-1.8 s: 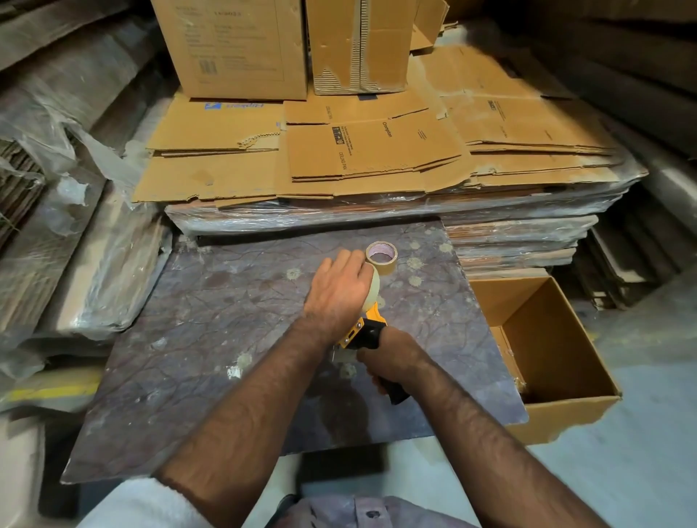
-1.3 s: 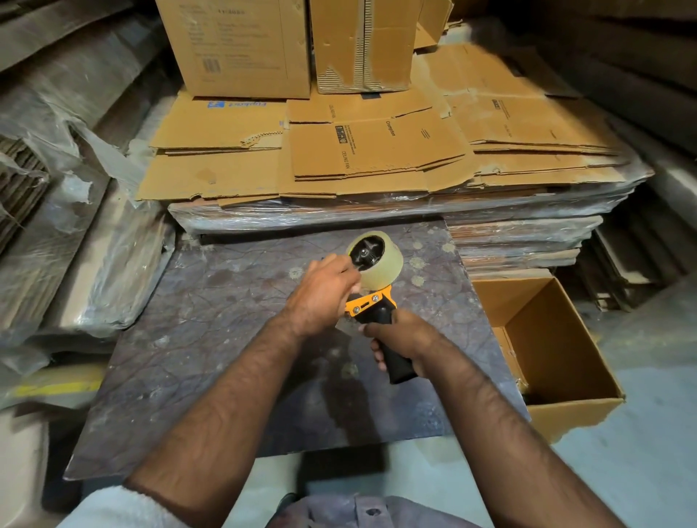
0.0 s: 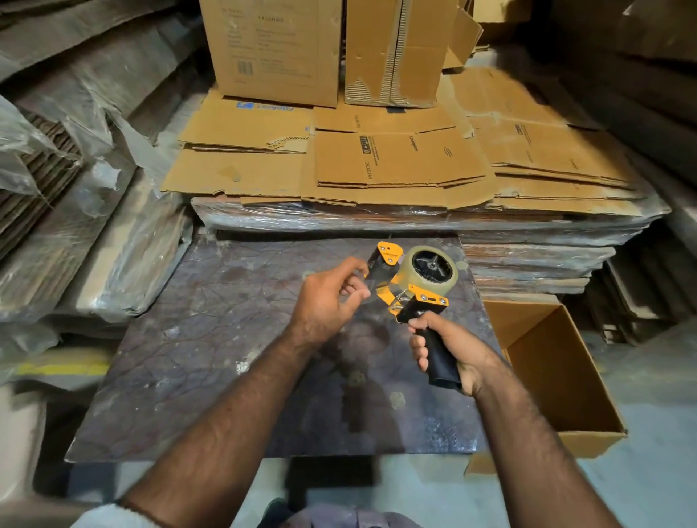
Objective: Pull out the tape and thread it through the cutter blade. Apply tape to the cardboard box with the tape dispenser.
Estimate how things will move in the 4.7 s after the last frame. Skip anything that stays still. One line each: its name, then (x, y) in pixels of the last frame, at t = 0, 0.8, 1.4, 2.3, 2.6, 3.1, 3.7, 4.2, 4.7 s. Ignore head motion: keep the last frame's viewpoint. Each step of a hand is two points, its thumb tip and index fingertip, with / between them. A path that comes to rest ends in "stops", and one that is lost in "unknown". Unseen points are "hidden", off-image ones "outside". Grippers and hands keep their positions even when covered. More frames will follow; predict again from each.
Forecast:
orange and black tape dispenser with clear tape roll: (416, 295) (396, 306) (354, 309) (341, 306) (356, 301) (356, 307) (389, 310) (375, 317) (377, 332)
left hand: (364, 293)/(364, 277) (330, 266)/(323, 247) (308, 273)/(304, 262) (302, 264)/(309, 262) (336, 320)/(330, 262) (328, 298)/(323, 267) (297, 258)/(313, 279) (334, 294)/(337, 305) (356, 330)/(350, 328)
right hand: (407, 326)/(412, 331) (396, 347)/(402, 353) (356, 359)/(363, 367) (342, 355)/(347, 362) (350, 344)/(354, 351) (353, 357)/(359, 363) (387, 356)/(397, 351) (404, 355)/(418, 340) (425, 369)/(426, 337)

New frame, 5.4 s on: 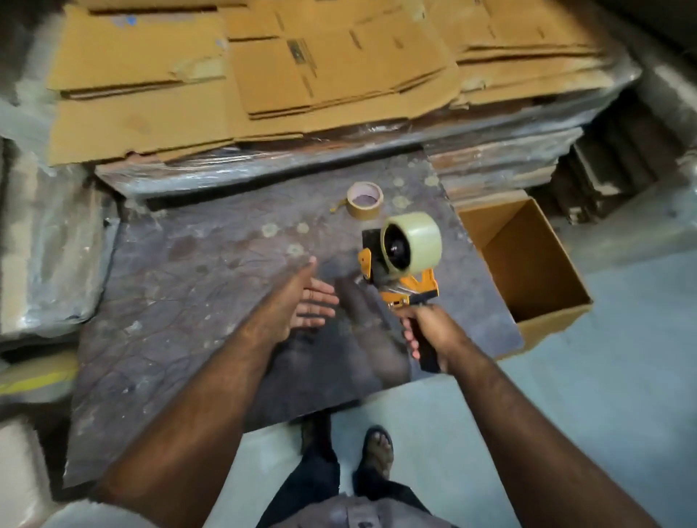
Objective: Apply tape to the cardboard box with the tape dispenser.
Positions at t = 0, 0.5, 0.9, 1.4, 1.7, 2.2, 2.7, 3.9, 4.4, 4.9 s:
orange and black tape dispenser with clear tape roll: (405, 279) (453, 291) (477, 307) (488, 324) (495, 329) (505, 357) (515, 365) (521, 453) (533, 371) (390, 278)
left hand: (314, 261)/(334, 297) (413, 250)/(404, 281) (423, 272)/(429, 299) (431, 293)/(434, 297) (444, 292)/(438, 297) (451, 283)/(431, 274) (461, 321)/(470, 308) (486, 336)/(470, 299) (426, 299)/(412, 285) (316, 291)/(309, 283)
right hand: (396, 315)/(409, 327) (434, 325)/(447, 338) (460, 342)/(472, 357) (476, 357)/(494, 368) (491, 359)/(496, 370) (506, 392)/(510, 400) (514, 405)/(523, 414) (500, 499)/(517, 511) (498, 403)/(506, 416) (394, 321)/(410, 313)

